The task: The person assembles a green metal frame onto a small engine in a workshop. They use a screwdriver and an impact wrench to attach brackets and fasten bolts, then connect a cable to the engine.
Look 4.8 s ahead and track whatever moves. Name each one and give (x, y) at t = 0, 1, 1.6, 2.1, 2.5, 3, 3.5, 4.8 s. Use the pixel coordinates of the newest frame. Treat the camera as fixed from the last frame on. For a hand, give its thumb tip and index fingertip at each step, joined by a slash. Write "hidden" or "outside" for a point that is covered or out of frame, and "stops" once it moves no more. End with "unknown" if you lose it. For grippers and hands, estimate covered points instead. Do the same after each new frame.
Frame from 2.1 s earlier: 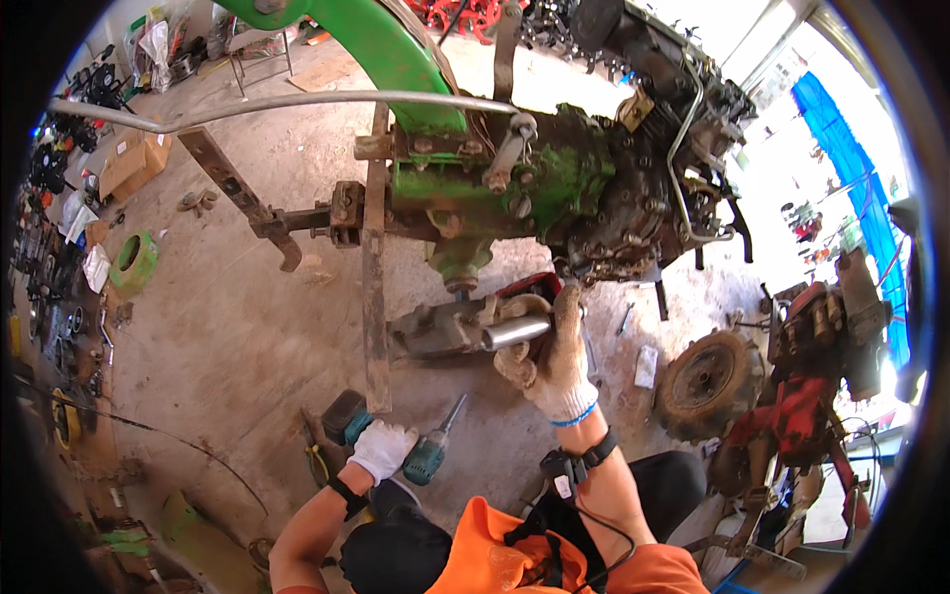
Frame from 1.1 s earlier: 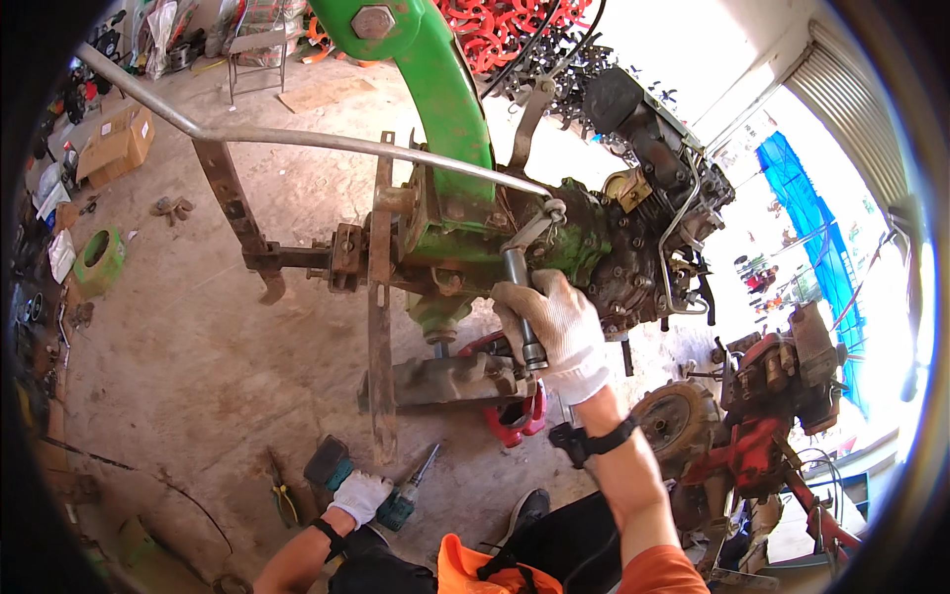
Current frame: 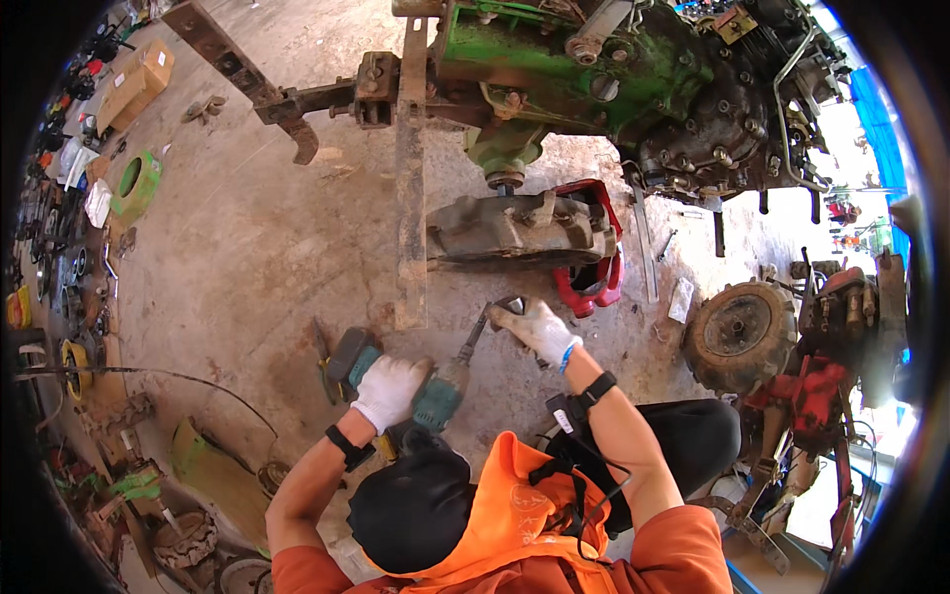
teal cordless impact wrench: (430, 396) (418, 397) (431, 405) (443, 401) (433, 394) (431, 405) (407, 386) (422, 321)
long chrome socket with extension: (511, 307) (521, 315) (490, 324) (495, 326) (495, 322) (521, 309) (549, 217) (467, 124)
slim dark steel socket: (475, 334) (502, 325) stops
left hand: (420, 392)/(424, 367) (422, 404)/(410, 386) (434, 407)/(434, 371) (432, 379)/(441, 353) (441, 390)/(443, 366) (441, 400)/(438, 376) (408, 384)/(426, 361) (462, 344)/(443, 305)
right hand: (491, 316)/(507, 331) (510, 305)/(514, 314) (532, 266)/(517, 299) (524, 254)/(517, 292) (538, 252)/(531, 287) (540, 256)/(526, 289) (511, 214)/(492, 253) (544, 128)/(515, 124)

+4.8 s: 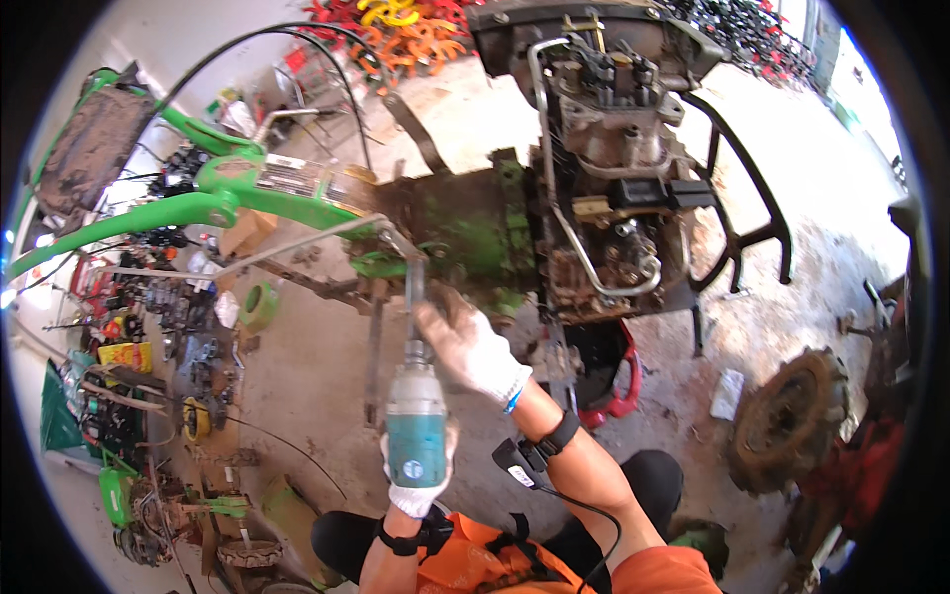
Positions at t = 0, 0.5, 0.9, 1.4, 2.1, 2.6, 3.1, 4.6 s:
teal cordless impact wrench: (416, 428) (436, 432) (446, 439) (422, 439) (411, 473) (339, 477) (332, 465) (283, 471)
long chrome socket with extension: (416, 304) (431, 313) (441, 313) (430, 314) (429, 350) (384, 359) (374, 349) (250, 377)
long bent silver linkage rod: (260, 255) (260, 255) (260, 255) (260, 255) (260, 255) (260, 255) (236, 296) (259, 294)
left hand: (445, 446)/(432, 419) (454, 447)/(449, 428) (444, 441)/(459, 426) (466, 438)/(463, 432) (453, 473)/(456, 464) (385, 487)/(389, 466) (367, 477)/(372, 466) (314, 474)/(317, 474)
right hand: (422, 315)/(436, 302) (531, 367)/(573, 348) (545, 371)/(562, 360) (544, 371)/(563, 357) (447, 291)/(419, 304) (444, 303)/(445, 288) (423, 294)/(429, 278) (375, 384)/(393, 366)

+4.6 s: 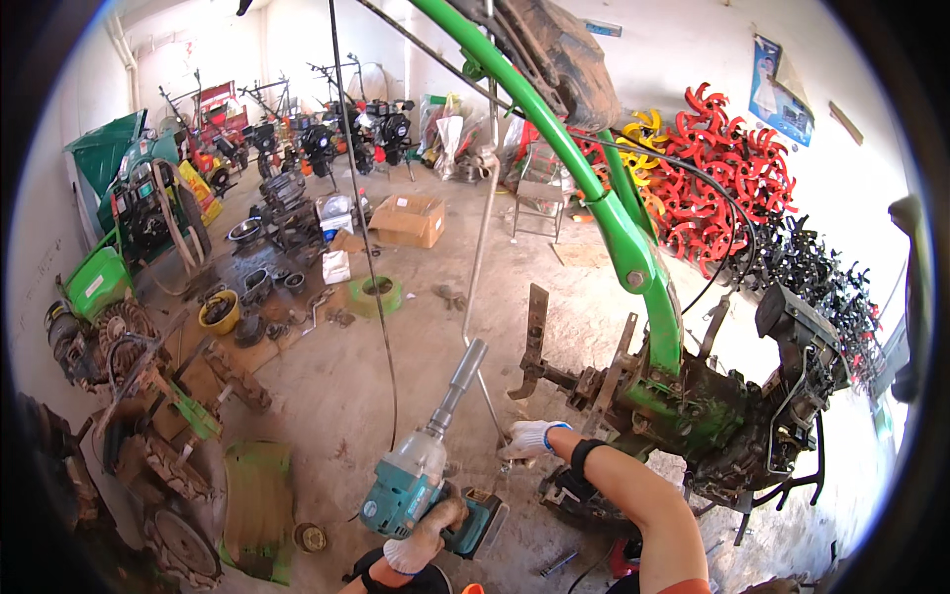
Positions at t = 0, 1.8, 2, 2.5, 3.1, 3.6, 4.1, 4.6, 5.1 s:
teal cordless impact wrench: (410, 487) (579, 493) (677, 415) (680, 363) (691, 373) (660, 401) (561, 451) (540, 571) (512, 557)
long chrome socket with extension: (457, 385) (641, 412) (705, 353) (709, 313) (713, 315) (696, 333) (671, 400) (661, 554) (647, 579)
long bent silver linkage rod: (469, 312) (539, 314) stops
left hand: (458, 512)/(457, 513) (560, 520)/(566, 514) (646, 445)/(638, 428) (661, 393)/(654, 383) (671, 400)/(662, 383) (639, 425)/(639, 401) (514, 445)/(545, 453) (505, 581)/(515, 569) (481, 583)/(502, 568)
right hand: (500, 458)/(516, 452) (682, 413)/(690, 386) (711, 345)/(724, 328) (697, 312)/(692, 304) (696, 311)/(694, 299) (696, 304)/(700, 298) (724, 392)/(705, 372) (677, 560)/(657, 553) (644, 592)/outside

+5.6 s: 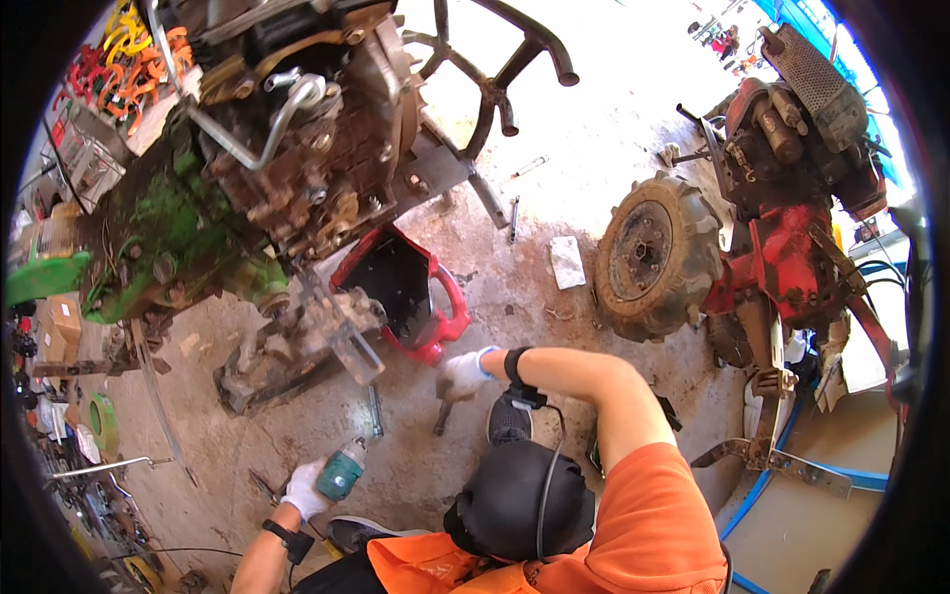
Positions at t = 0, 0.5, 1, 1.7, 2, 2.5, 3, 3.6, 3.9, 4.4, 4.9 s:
teal cordless impact wrench: (338, 474) (350, 462) (307, 490) stops
long chrome socket with extension: (444, 411) (422, 398) (422, 398) (422, 398) hidden hidden hidden hidden hidden hidden hidden
chrome deep socket: hidden hidden hidden hidden hidden hidden (294, 119) (294, 119) (294, 119) (294, 119) (297, 141)
right hand: (451, 400)/(444, 397) (455, 396)/(438, 376) (490, 352)/(478, 331) (564, 244)/(552, 241) (623, 256)/(607, 253) (730, 333)/(687, 336) (744, 178)/(717, 165) outside outside (360, 53)/(354, 65) (378, 55)/(375, 65)

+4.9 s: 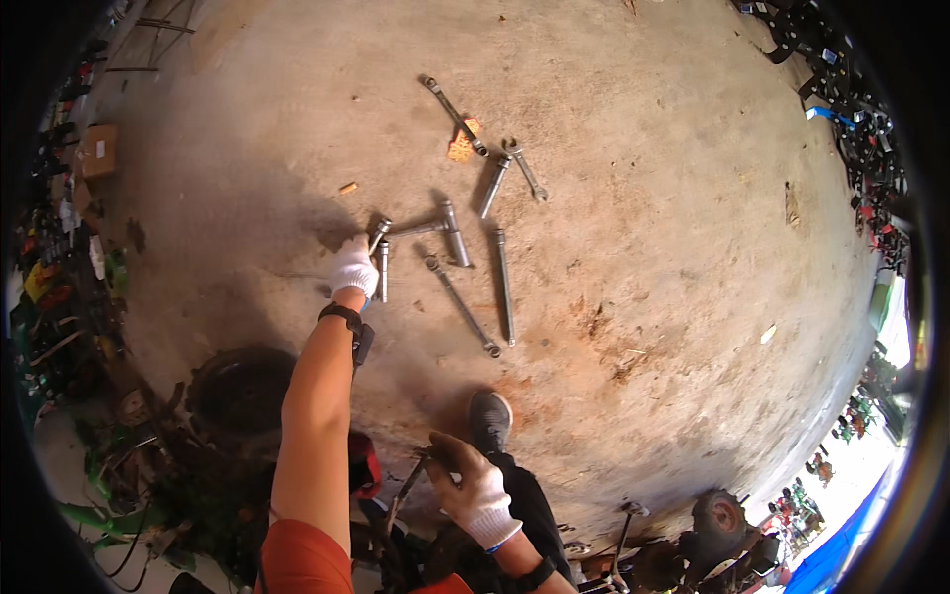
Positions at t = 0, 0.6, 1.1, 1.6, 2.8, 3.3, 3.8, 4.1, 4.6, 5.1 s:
chrome deep socket: (377, 235) (294, 559) outside (199, 564) (171, 542) (176, 535) stops
black control cable: hidden hidden hidden (72, 508) (98, 531) (117, 551) hidden hidden hidden hidden
left hand: (373, 259)/(367, 241) outside unknown
right hand: (431, 467)/(436, 440) (392, 588)/(399, 522) unknown

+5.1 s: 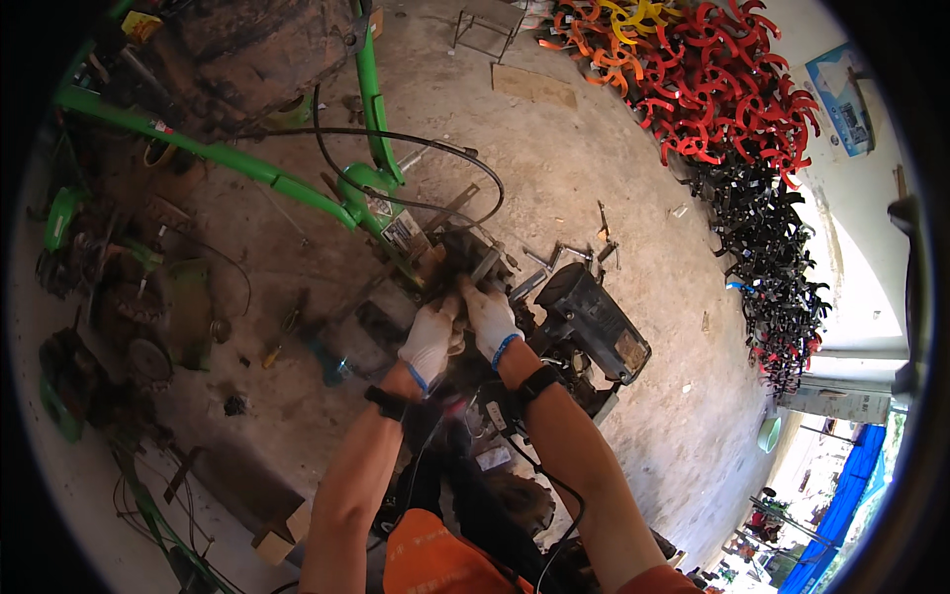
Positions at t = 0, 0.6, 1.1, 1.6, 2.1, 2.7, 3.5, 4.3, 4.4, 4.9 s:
teal cordless impact wrench: (328, 359) (328, 359) (328, 359) (328, 359) (328, 359) (317, 370) (413, 290) (413, 286) (415, 284) (424, 290)
chrome deep socket: (482, 269) (477, 288) (498, 278) (523, 266) (556, 260) (513, 239) (482, 247) stops
black control cable: (389, 198) (358, 190) (416, 160) (482, 171) (551, 216) (528, 206) (505, 167) (500, 179) stops
left hand: (455, 297)/(462, 306) (471, 309)/(463, 297) (477, 302)/(473, 287) (327, 357)/(325, 356) (325, 362)/(319, 355) (321, 381)/(323, 372) (420, 318)/(424, 306) (413, 312)/(416, 286) (416, 311)/(420, 291) (424, 316)/(426, 292)
right hand: (462, 282)/(466, 291) (496, 240)/(514, 245) (527, 223)/(517, 236) (542, 202)/(531, 219) (555, 192)/(546, 209) (537, 188)/(526, 205) (526, 183)/(514, 195) (509, 185)/(500, 196) stops

